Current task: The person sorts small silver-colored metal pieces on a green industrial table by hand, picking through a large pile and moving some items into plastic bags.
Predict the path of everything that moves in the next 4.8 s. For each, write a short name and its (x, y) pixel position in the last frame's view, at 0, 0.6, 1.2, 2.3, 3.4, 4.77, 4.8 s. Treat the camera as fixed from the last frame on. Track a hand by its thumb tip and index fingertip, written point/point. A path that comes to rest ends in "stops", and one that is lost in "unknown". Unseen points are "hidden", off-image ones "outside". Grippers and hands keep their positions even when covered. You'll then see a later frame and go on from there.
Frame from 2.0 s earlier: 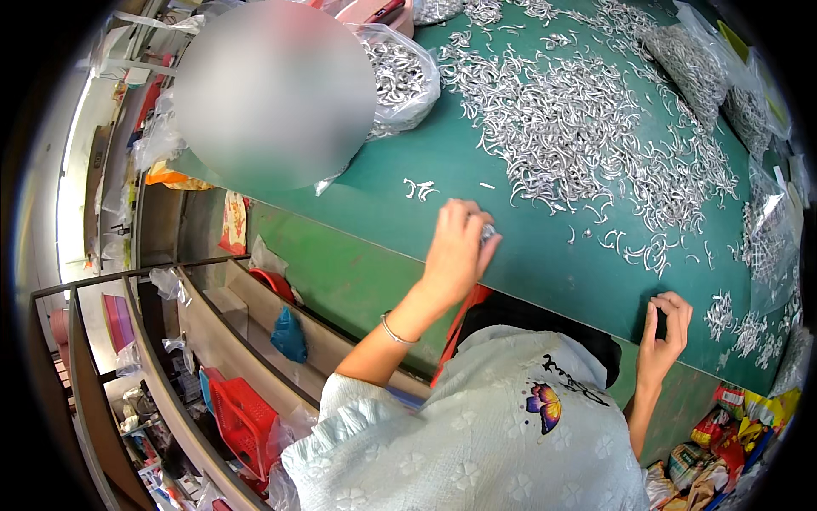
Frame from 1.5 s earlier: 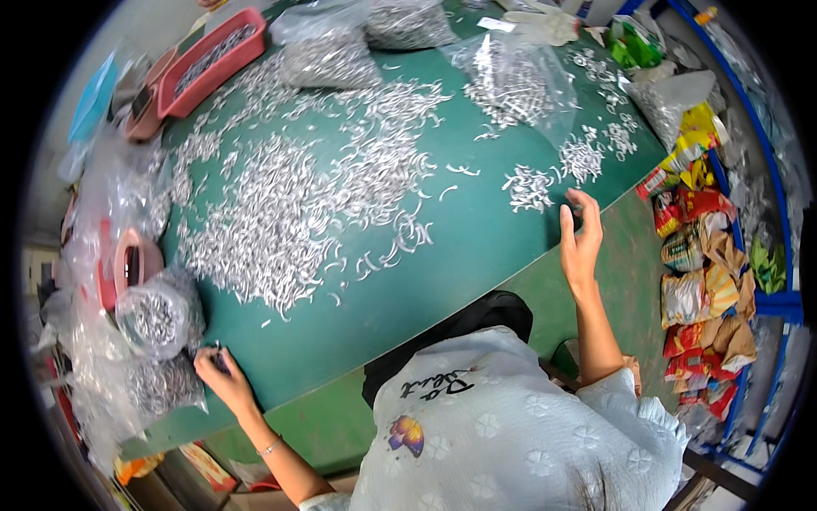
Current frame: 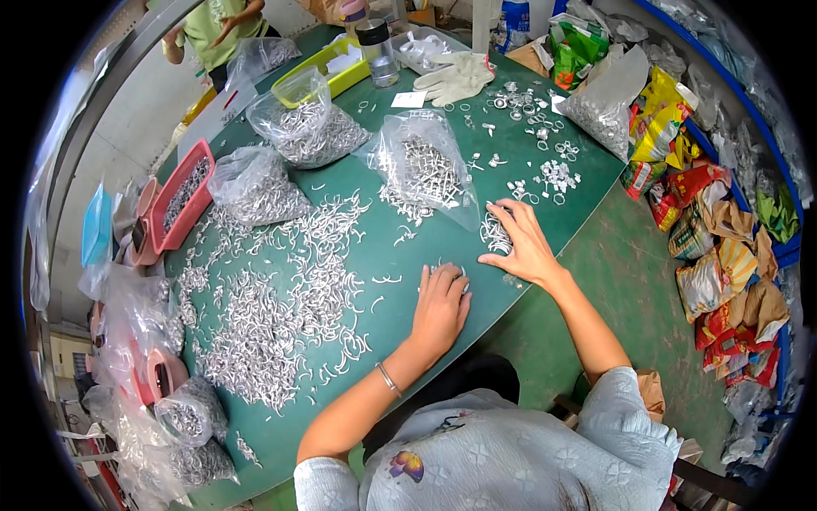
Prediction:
bunch of curved silver metal pieces: (495, 233) (501, 233) (520, 228) (485, 245) (516, 214) (306, 106) (308, 106)
left hand: (468, 298)/(468, 277) (493, 264)/(481, 233) (524, 236)/(510, 209) (541, 330)/(550, 322) (525, 295)/(538, 285) (267, 100)/(297, 84) (268, 100)/(300, 83)
right hand: (481, 260)/(493, 201) (509, 237)/(515, 212) (534, 202)/(531, 190) (486, 250)/(485, 229) (514, 179)/(509, 178) (334, 65)/(306, 88) (335, 65)/(308, 90)

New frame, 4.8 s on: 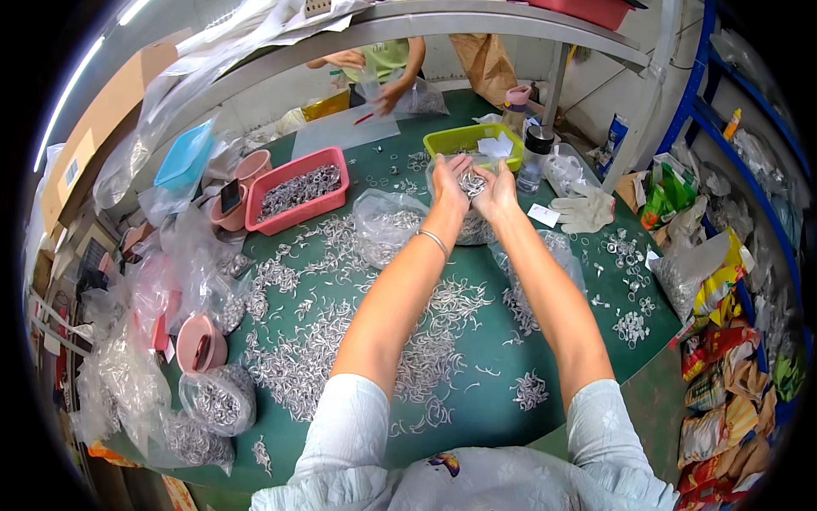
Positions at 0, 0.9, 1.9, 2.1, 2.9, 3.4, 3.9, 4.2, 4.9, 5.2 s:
small bunch of short silver metal pieces: (530, 391) (530, 391) (530, 391) (530, 391) (530, 391) (530, 391) (516, 407) (511, 415) (498, 436) (391, 200)
loose cluster of curved silver metal pieces: (581, 364) (581, 364) hidden hidden (472, 202) hidden hidden hidden hidden hidden
left hand: (434, 154)/(465, 153) (548, 422)/(562, 423) (560, 403)/(584, 395) (560, 412)/(580, 407) (458, 179)/(469, 180) (511, 226)/(513, 211) (507, 437)/(531, 436) (515, 429)/(543, 423) (496, 406)/(502, 409) (383, 179)/(397, 179)
right hand: (504, 156)/(469, 163) (611, 349)/(604, 339) (554, 427)/(556, 418) (549, 438)/(551, 434) (557, 357)/(556, 351) (552, 385)/(548, 367) (512, 421)/(501, 397) (507, 454)/(503, 442) (524, 440)/(525, 438) (504, 394)/(501, 386)

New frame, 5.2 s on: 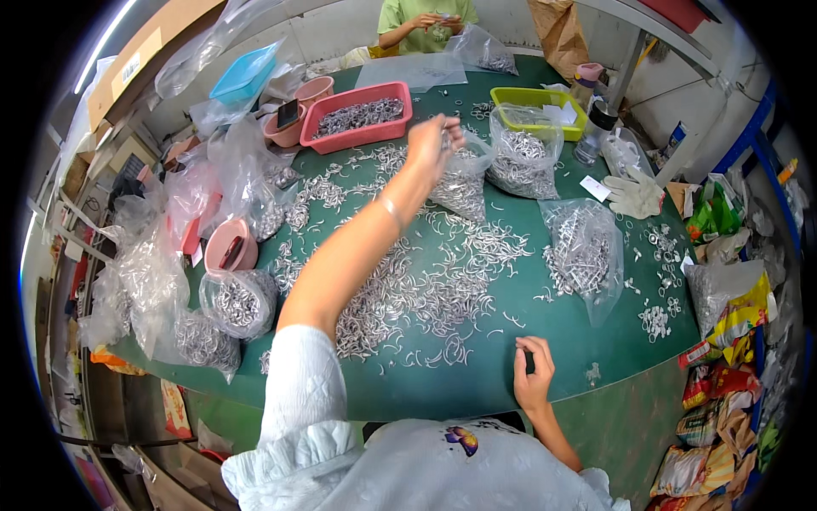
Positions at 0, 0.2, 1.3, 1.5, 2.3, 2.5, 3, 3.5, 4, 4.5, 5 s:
left hand: (442, 117)/(455, 120) (448, 126)/(446, 135) (416, 241)/(420, 233) (376, 328)/(363, 293) (384, 387)/(383, 362) (360, 366)/(361, 351) (381, 379)/(383, 365) (403, 407)/(403, 389) (378, 390)/(378, 377) (411, 411)/(407, 401) (319, 389)/(311, 378)
right hand: (520, 351)/(519, 342) (516, 348)/(515, 340) (430, 370)/(421, 347) (470, 334)/(464, 322) (458, 341)/(446, 327) (428, 363)/(421, 349) (414, 362)/(415, 355) (451, 375)/(450, 366) (446, 383)/(447, 376) (428, 382)/(423, 371) (424, 380)/(422, 374)

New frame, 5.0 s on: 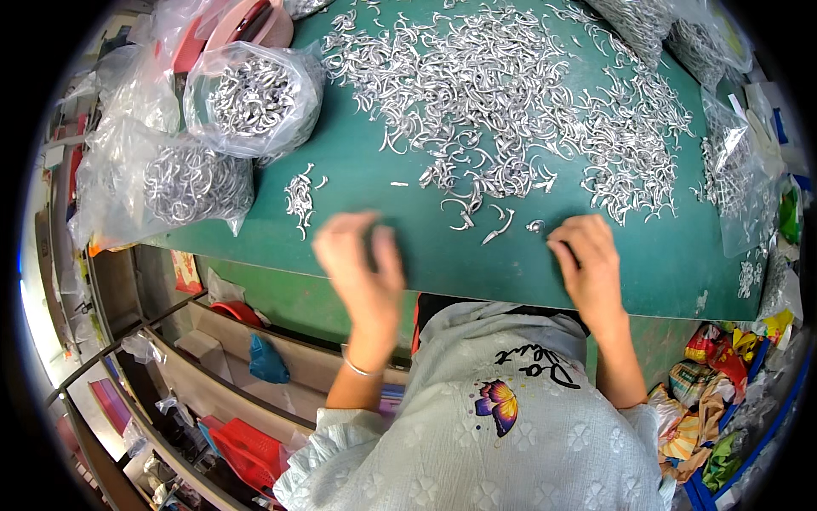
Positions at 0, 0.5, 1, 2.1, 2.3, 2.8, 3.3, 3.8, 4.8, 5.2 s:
left hand: (389, 233)/(381, 215) (482, 277)/(480, 259) (466, 268)/(459, 242) (420, 262)/(411, 231) (426, 264)/(419, 236) (501, 245)/(513, 222) (506, 215)/(526, 184) (502, 218)/(521, 193) (554, 228)/(575, 219) (507, 170)/(514, 145)
right hand: (553, 243)/(556, 234) (509, 255)/(513, 240) (509, 258)/(513, 248) (448, 251)/(443, 232) (470, 263)/(462, 239) (605, 232)/(611, 215) (566, 204)/(571, 194) (569, 198)/(570, 189) (597, 234)/(598, 221) (645, 222)/(647, 206)

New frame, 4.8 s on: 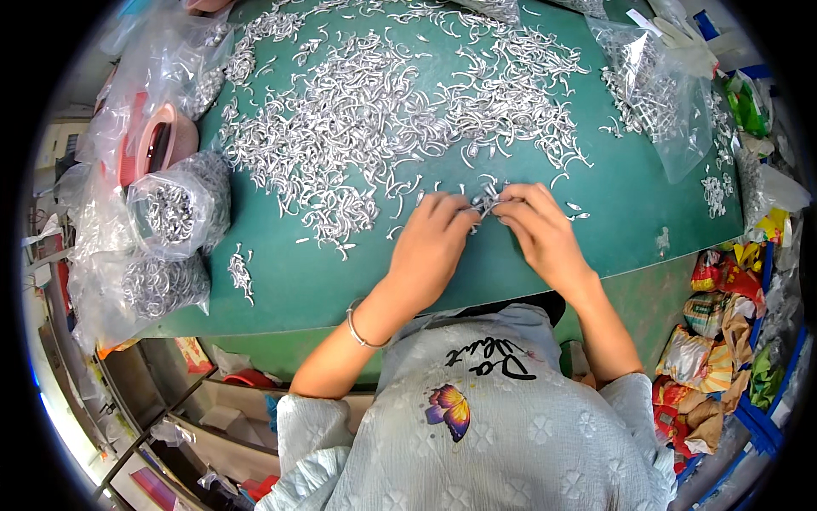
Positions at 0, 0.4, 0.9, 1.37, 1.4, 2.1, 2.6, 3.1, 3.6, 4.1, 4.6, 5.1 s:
left hand: (458, 227)/(473, 212) (386, 194)/(386, 168) (494, 247)/(513, 220) (470, 248)/(485, 229) (467, 248)/(482, 229) (488, 242)/(497, 217) (508, 281)/(521, 255) (506, 268)/(511, 256) (489, 271)/(508, 272) (463, 277)/(489, 271) (465, 281)/(486, 270) (462, 280)/(481, 269)
right hand: (507, 217)/(501, 204) (554, 185)/(550, 168) (603, 210)/(609, 203) (566, 210)/(572, 204) (569, 209)/(575, 203) (526, 239)/(535, 230) (551, 240)/(557, 227) (544, 261)/(549, 250) (546, 228)/(555, 219) (497, 244)/(503, 230) (533, 235)/(539, 225) (535, 221)/(545, 209)

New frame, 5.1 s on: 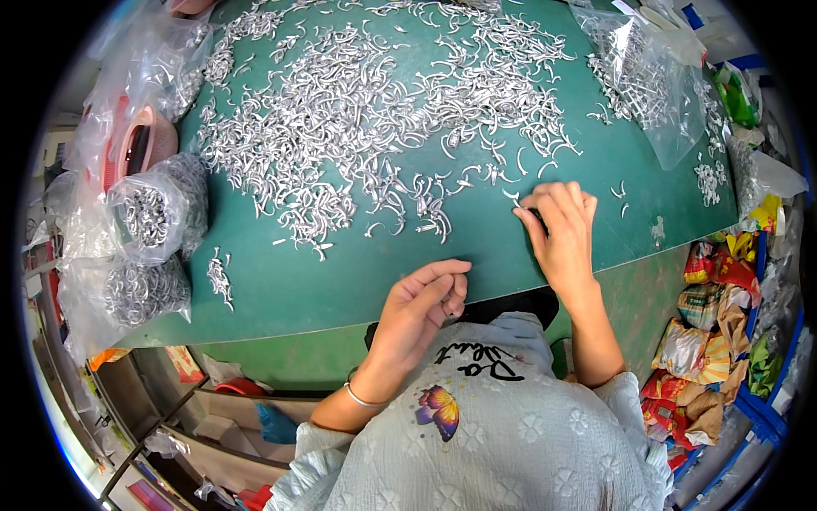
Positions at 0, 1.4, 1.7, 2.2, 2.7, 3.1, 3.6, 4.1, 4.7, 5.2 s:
small handful of silver metal pieces: hidden hidden hidden (475, 257) (468, 271) (460, 265) (467, 251) (470, 267) (472, 285) (468, 287)
left hand: (445, 279)/(465, 266) (478, 247)/(506, 241) (460, 260)/(476, 256) (475, 218)/(493, 237) (473, 238)/(503, 229) (453, 233)/(485, 221) (454, 224)/(484, 218) (489, 260)/(507, 240) (475, 267)/(498, 248) (471, 269)/(494, 249)
right hand: (521, 215)/(530, 200) (527, 204)/(531, 186) (504, 186)/(512, 171) (498, 194)/(506, 185) (505, 196)/(512, 186) (493, 224)/(498, 212) (490, 221)/(493, 207) (532, 176)/(538, 174) (528, 235)/(537, 223) (588, 195)/(594, 189)

